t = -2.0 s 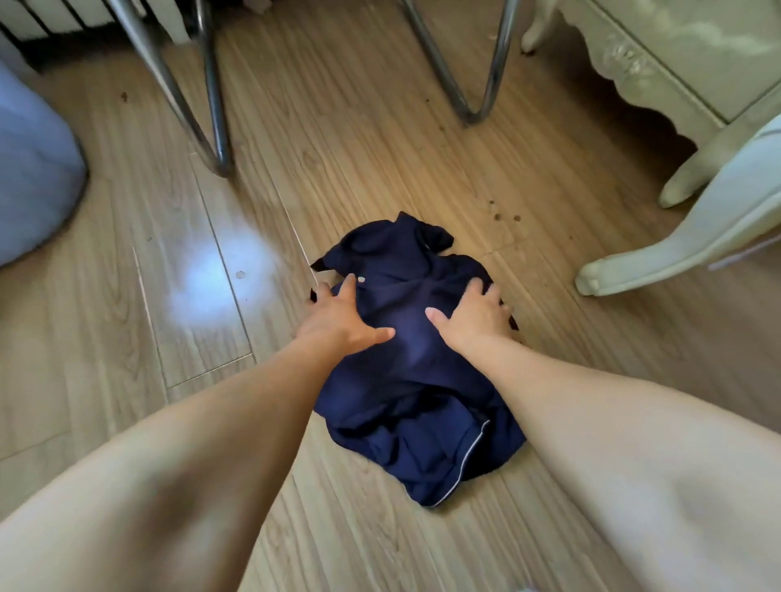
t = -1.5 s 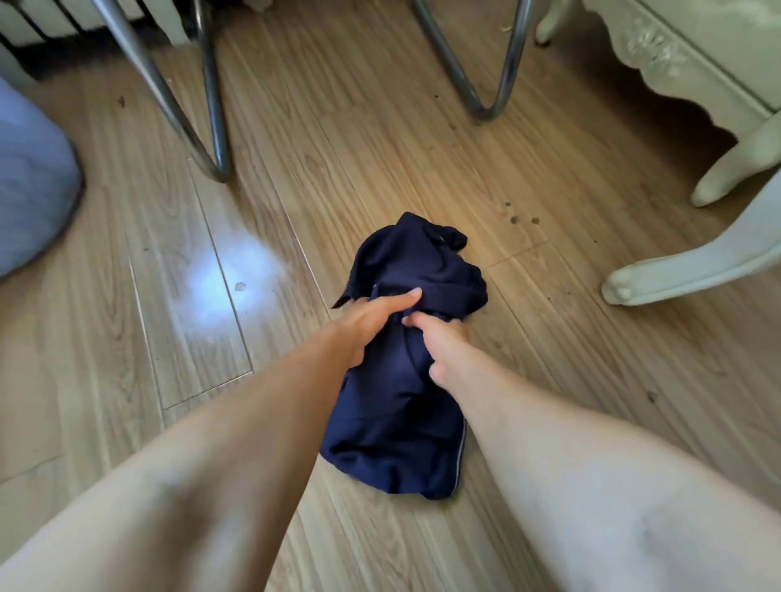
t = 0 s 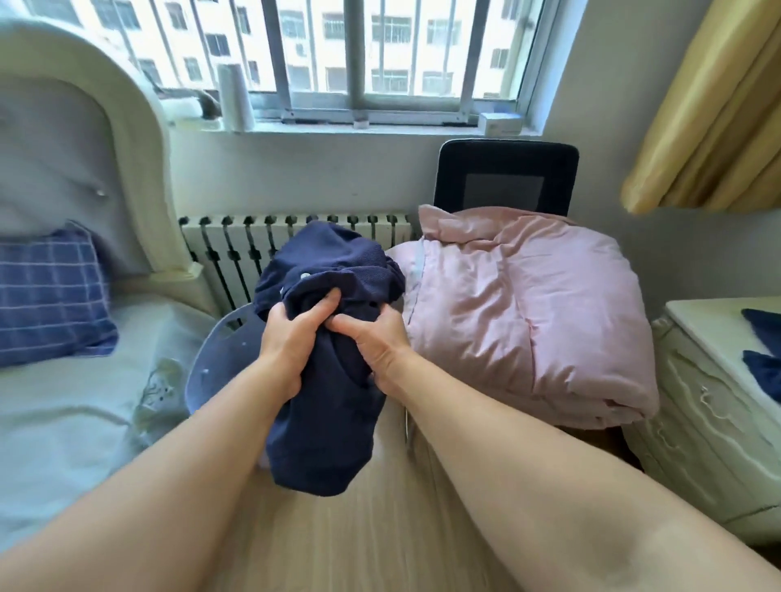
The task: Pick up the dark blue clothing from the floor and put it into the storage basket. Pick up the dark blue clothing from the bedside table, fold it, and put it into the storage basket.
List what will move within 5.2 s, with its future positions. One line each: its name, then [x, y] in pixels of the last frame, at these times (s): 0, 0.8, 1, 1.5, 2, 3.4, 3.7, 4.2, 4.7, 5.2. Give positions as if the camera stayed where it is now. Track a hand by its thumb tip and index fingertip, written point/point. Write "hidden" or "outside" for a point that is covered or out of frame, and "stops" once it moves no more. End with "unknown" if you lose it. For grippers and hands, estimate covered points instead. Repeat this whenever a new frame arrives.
navy shirt with white piping: [327, 348] [203, 257] [207, 280] [231, 326] [241, 341] hidden hidden hidden hidden hidden
dark blue heathered sweater: [766, 356] [766, 356] [766, 356] [766, 356] [766, 356] [766, 356] [766, 356] [766, 356] [766, 356] outside
left hand: [340, 288]/[329, 290] [223, 241]/[225, 254] [224, 275]/[223, 279] [242, 324]/[235, 333] [263, 278]/[254, 279] outside outside outside outside outside
right hand: [323, 321]/[339, 307] [224, 263]/[239, 255] [225, 290]/[236, 281] [256, 336]/[257, 328] [259, 292]/[264, 288] outside outside outside outside outside

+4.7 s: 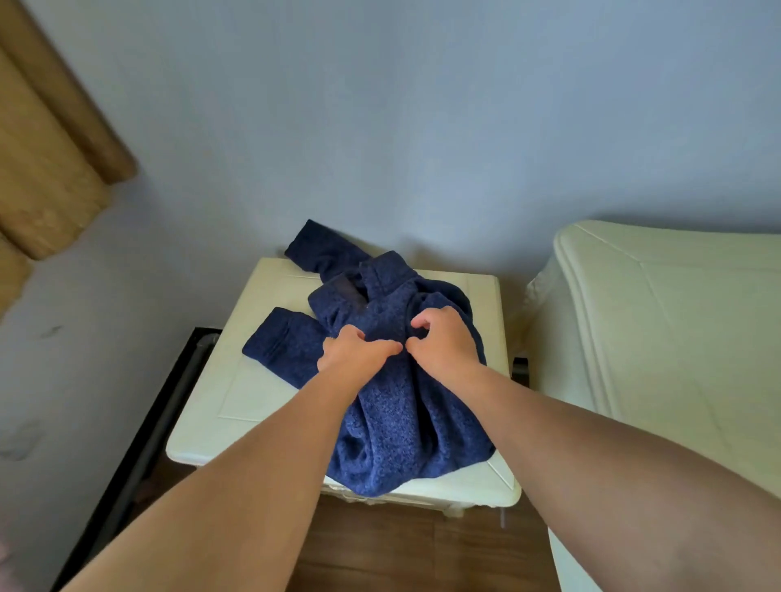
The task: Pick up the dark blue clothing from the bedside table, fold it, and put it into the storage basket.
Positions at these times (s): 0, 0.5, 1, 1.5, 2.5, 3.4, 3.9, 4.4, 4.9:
dark blue heathered sweater: [397, 372] [394, 372] [376, 278] [387, 334] [378, 358] [363, 371] [321, 320] [102, 397] hidden
left hand: [402, 337]/[362, 334] [403, 345]/[332, 348] [358, 282]/[362, 273] [362, 303]/[344, 319] [352, 311]/[339, 332] [302, 326]/[341, 340] [222, 271]/[286, 285] outside unknown
right hand: [407, 339]/[410, 324] [400, 352]/[466, 326] [394, 315]/[412, 281] [404, 376]/[410, 354] [361, 319]/[376, 321] [356, 321]/[371, 340] [316, 266]/[320, 286] outside unknown

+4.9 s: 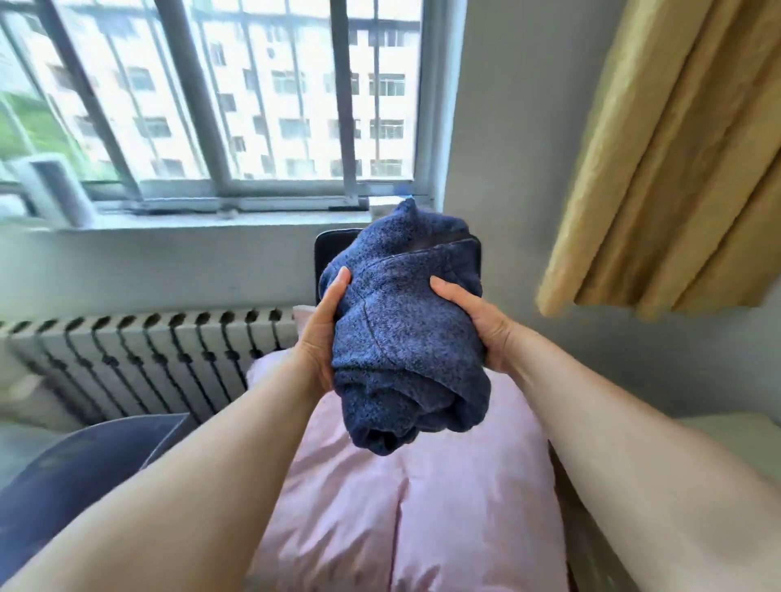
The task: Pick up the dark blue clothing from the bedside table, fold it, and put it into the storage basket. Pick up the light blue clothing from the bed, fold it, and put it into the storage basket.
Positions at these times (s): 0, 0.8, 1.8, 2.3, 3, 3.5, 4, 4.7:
dark blue heathered sweater: [405, 327] [8, 410] [33, 574] stops
left hand: [347, 272]/[398, 296] outside outside outside unknown
right hand: [428, 284]/[415, 301] outside [11, 453]/[57, 462] outside unknown

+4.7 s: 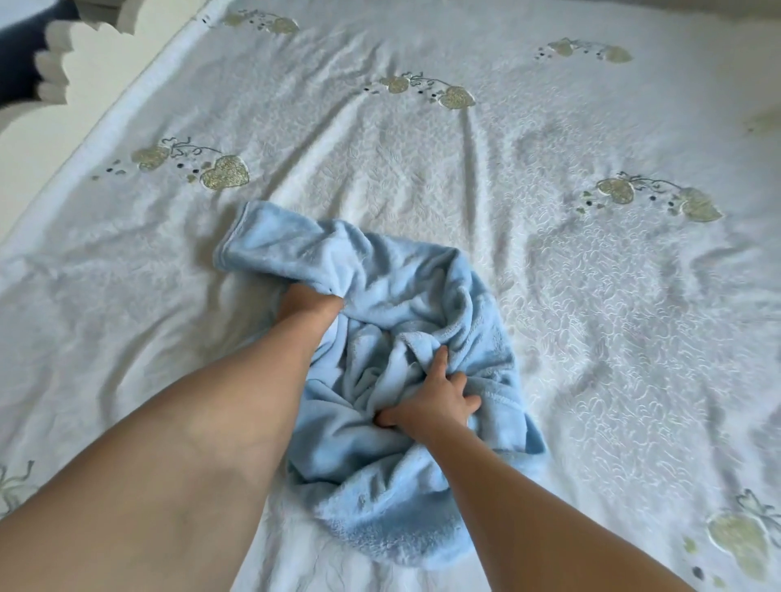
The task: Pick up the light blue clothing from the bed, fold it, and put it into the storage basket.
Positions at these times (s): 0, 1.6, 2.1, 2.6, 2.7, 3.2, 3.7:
light blue fleece garment: [397, 372] [434, 407] [558, 379] outside outside hidden outside
left hand: [343, 297]/[318, 296] [430, 408]/[416, 351] [581, 371]/[585, 306] outside unknown

